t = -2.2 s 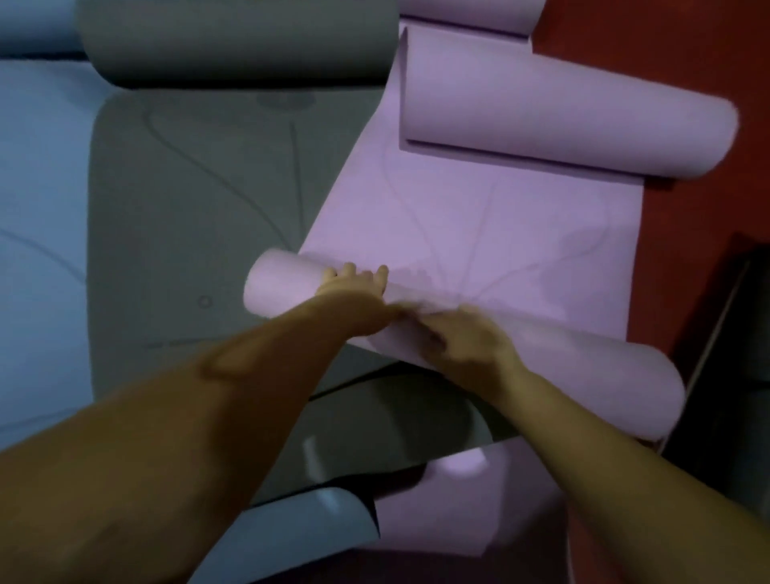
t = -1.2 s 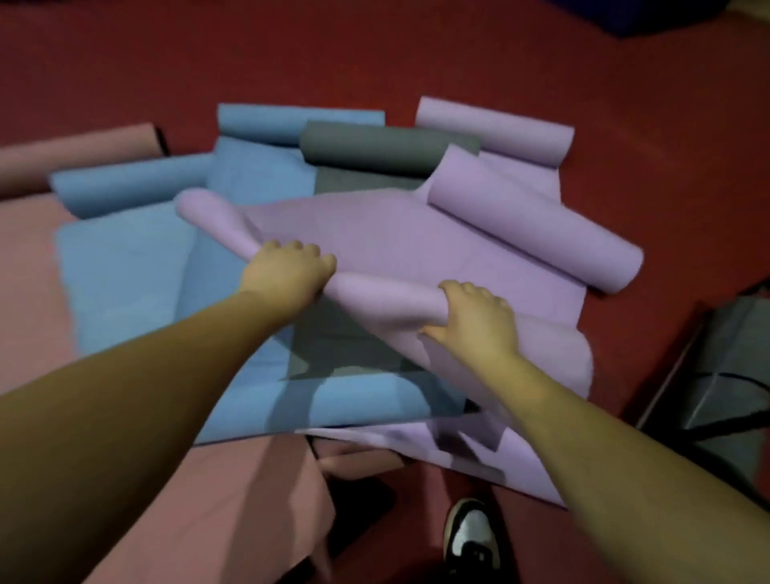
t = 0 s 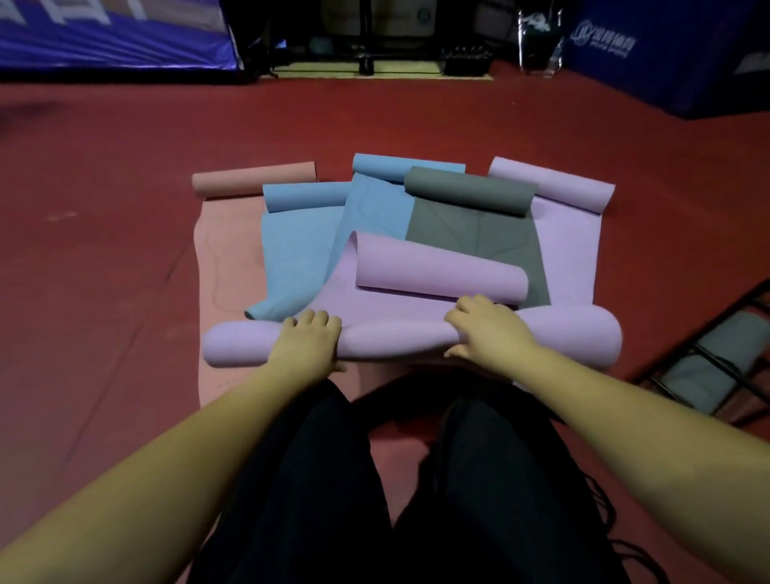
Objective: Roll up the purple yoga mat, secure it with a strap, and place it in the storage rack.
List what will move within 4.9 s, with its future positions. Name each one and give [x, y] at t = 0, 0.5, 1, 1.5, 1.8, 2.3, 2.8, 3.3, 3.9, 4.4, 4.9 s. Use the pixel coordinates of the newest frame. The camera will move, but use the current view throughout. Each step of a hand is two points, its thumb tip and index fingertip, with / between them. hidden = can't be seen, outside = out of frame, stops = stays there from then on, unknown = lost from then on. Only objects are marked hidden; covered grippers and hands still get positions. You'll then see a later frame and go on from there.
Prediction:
purple yoga mat: [415, 313] [416, 321] [415, 359] [418, 357] [416, 368] [421, 365] [415, 364] [417, 365] [414, 365] stops
left hand: [346, 366]/[326, 336] [354, 380]/[323, 357] [351, 399]/[343, 382] [354, 356]/[333, 377] [355, 381]/[336, 392] [370, 373]/[339, 391] [340, 391]/[318, 412] [346, 370]/[328, 397] [318, 374]/[307, 395] [300, 358]/[283, 391] [298, 375]/[302, 362]
right hand: [447, 355]/[452, 325] [438, 375]/[452, 344] [443, 407]/[465, 418] [461, 381]/[476, 398] [450, 402]/[468, 420] [452, 393]/[474, 406] [464, 381]/[490, 399] [530, 387]/[559, 418] [516, 390]/[526, 403] [520, 389]/[531, 397] [510, 385]/[538, 407]

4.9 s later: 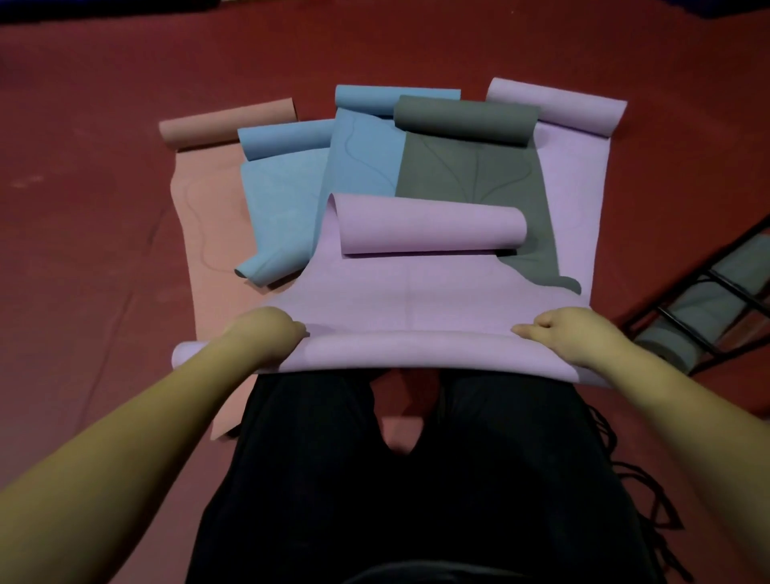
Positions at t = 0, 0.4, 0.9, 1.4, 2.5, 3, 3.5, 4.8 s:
purple yoga mat: [407, 307] [411, 306] [406, 305] [417, 299] [416, 305] [421, 300] [416, 301] [422, 310]
left hand: [289, 330]/[292, 317] [305, 304]/[279, 335] [295, 329]/[290, 344] [308, 290]/[293, 323] [330, 299]/[307, 323] [332, 287]/[312, 316] [324, 281]/[306, 285] [329, 290]/[311, 319]
right hand: [515, 325]/[545, 346] [514, 317]/[551, 342] [521, 306]/[558, 336] [534, 321]/[556, 342] [517, 307]/[528, 316] [533, 300]/[556, 324] [528, 290]/[549, 313] [514, 317]/[535, 327]

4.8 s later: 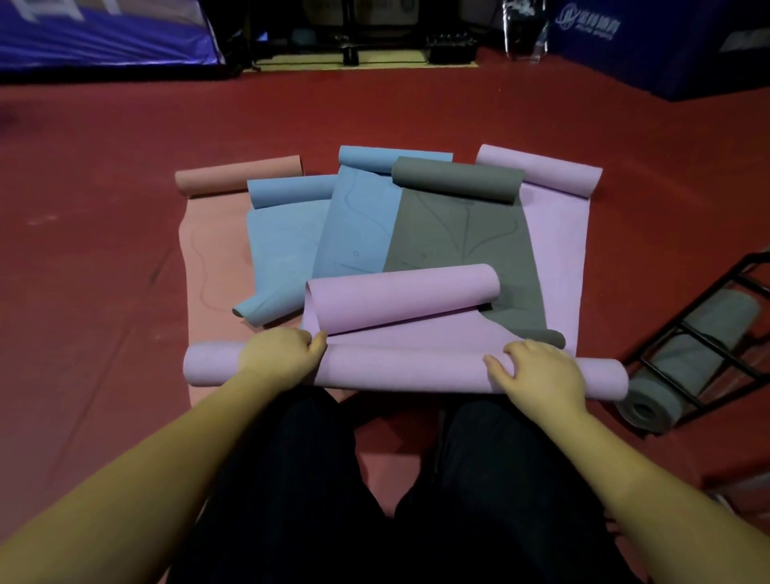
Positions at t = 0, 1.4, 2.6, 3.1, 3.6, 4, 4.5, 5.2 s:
purple yoga mat: [405, 352] [401, 350] [400, 352] [395, 346] [391, 354] [393, 356] [395, 353] [391, 343]
left hand: [320, 330]/[302, 358] [329, 327]/[310, 350] [335, 348]/[306, 370] [341, 324]/[317, 345] [328, 327]/[310, 333] [322, 354]/[304, 371] [338, 329]/[316, 351] [331, 327]/[311, 350]
right hand: [490, 360]/[512, 370] [494, 340]/[510, 357] [475, 332]/[487, 332] [478, 349]/[501, 358] [486, 326]/[503, 344] [473, 333]/[486, 335] [475, 314]/[485, 335] [467, 324]/[487, 336]

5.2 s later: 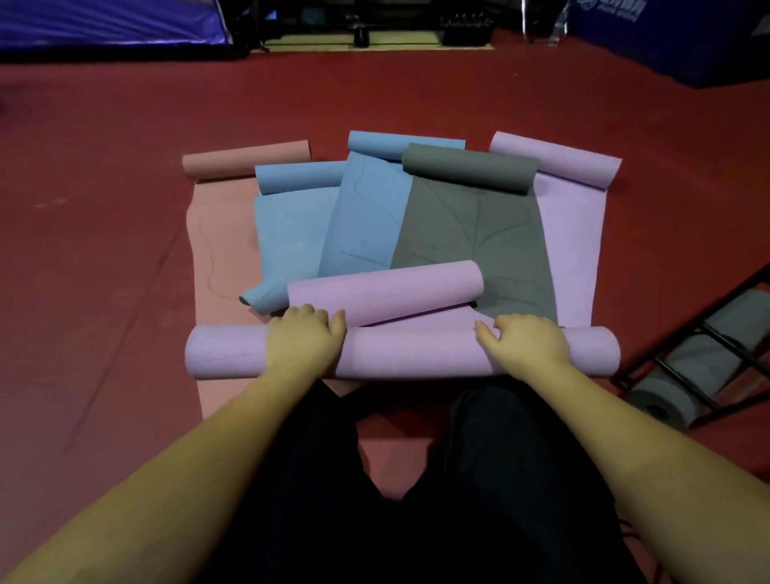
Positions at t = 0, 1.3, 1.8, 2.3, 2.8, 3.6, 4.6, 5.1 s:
left hand: [341, 322]/[320, 345] [346, 321]/[325, 321] [333, 331]/[313, 355] [329, 311]/[309, 329] [327, 332]/[321, 344] [346, 331]/[318, 349] [350, 314]/[323, 328] [354, 323]/[340, 335]
right hand: [481, 322]/[502, 334] [482, 353]/[506, 355] [479, 319]/[496, 337] [476, 320]/[489, 324] [485, 310]/[500, 331] [472, 317]/[490, 330] [477, 309]/[490, 329] [465, 337]/[493, 347]

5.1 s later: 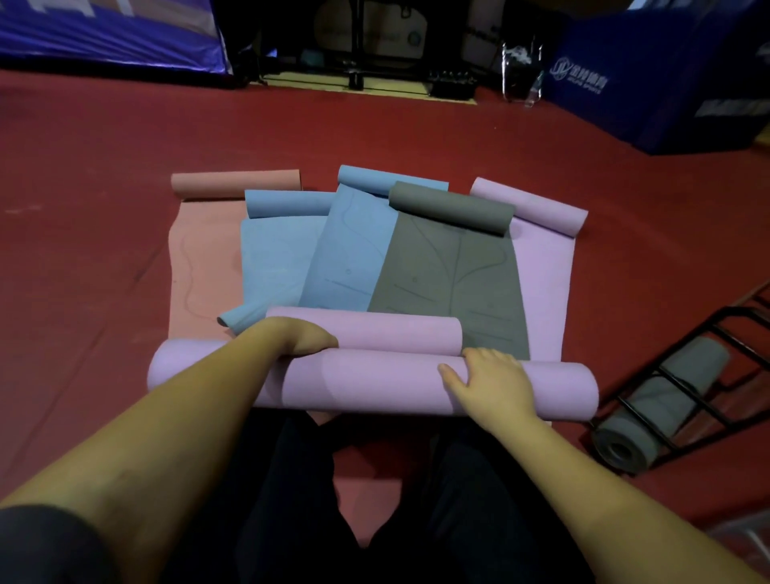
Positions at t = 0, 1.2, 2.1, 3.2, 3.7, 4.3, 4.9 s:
purple yoga mat: [373, 373] [386, 389] [377, 374] [381, 389] [377, 377] [378, 373] [385, 373]
left hand: [338, 350]/[322, 361] [331, 344]/[303, 367] [331, 316]/[317, 331] [341, 344]/[310, 357] [343, 356]/[324, 367] [321, 321]/[304, 344] [327, 321]/[302, 343]
right hand: [445, 368]/[470, 379] [449, 355]/[468, 361] [444, 355]/[465, 361] [441, 347]/[456, 354] [441, 370]/[459, 356] [434, 347]/[454, 353] [431, 332]/[452, 341]

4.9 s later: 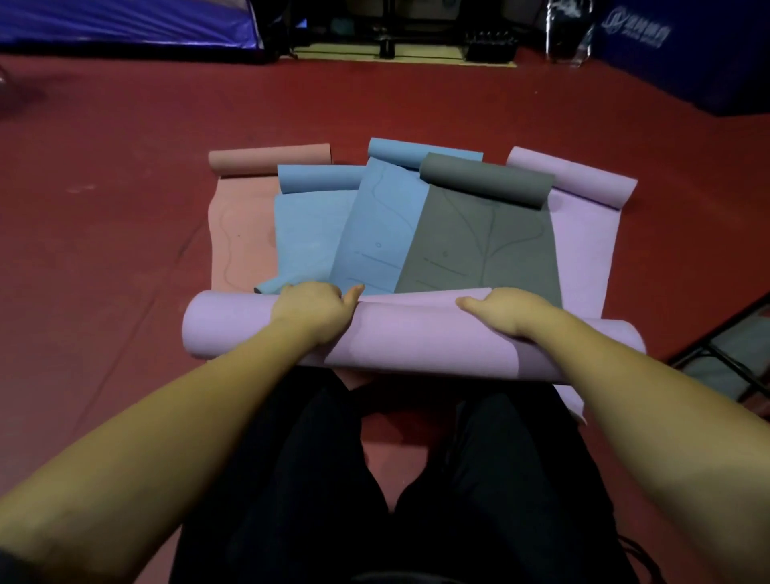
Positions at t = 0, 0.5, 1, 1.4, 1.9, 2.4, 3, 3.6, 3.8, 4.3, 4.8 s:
purple yoga mat: [413, 337] [408, 349] [395, 342] [396, 336] [409, 332] [405, 355] [405, 339] [404, 332] [406, 330] [404, 357] [399, 343]
left hand: [357, 286]/[333, 307] [359, 296]/[339, 298] [365, 306]/[352, 316] [361, 298]/[339, 307] [343, 367]/[348, 302] [345, 387]/[359, 314] [383, 286]/[363, 295] [348, 385]/[356, 309] [350, 375]/[360, 301] [361, 393]/[367, 316] [383, 292]/[369, 302]
right hand: [459, 298]/[482, 309] [470, 294]/[484, 317] [462, 315]/[485, 323] [461, 302]/[482, 318] [460, 290]/[480, 302] [462, 318]/[470, 333] [455, 312]/[481, 316] [447, 297]/[470, 313] [451, 292]/[475, 312] [453, 312]/[474, 324] [449, 322]/[473, 327]

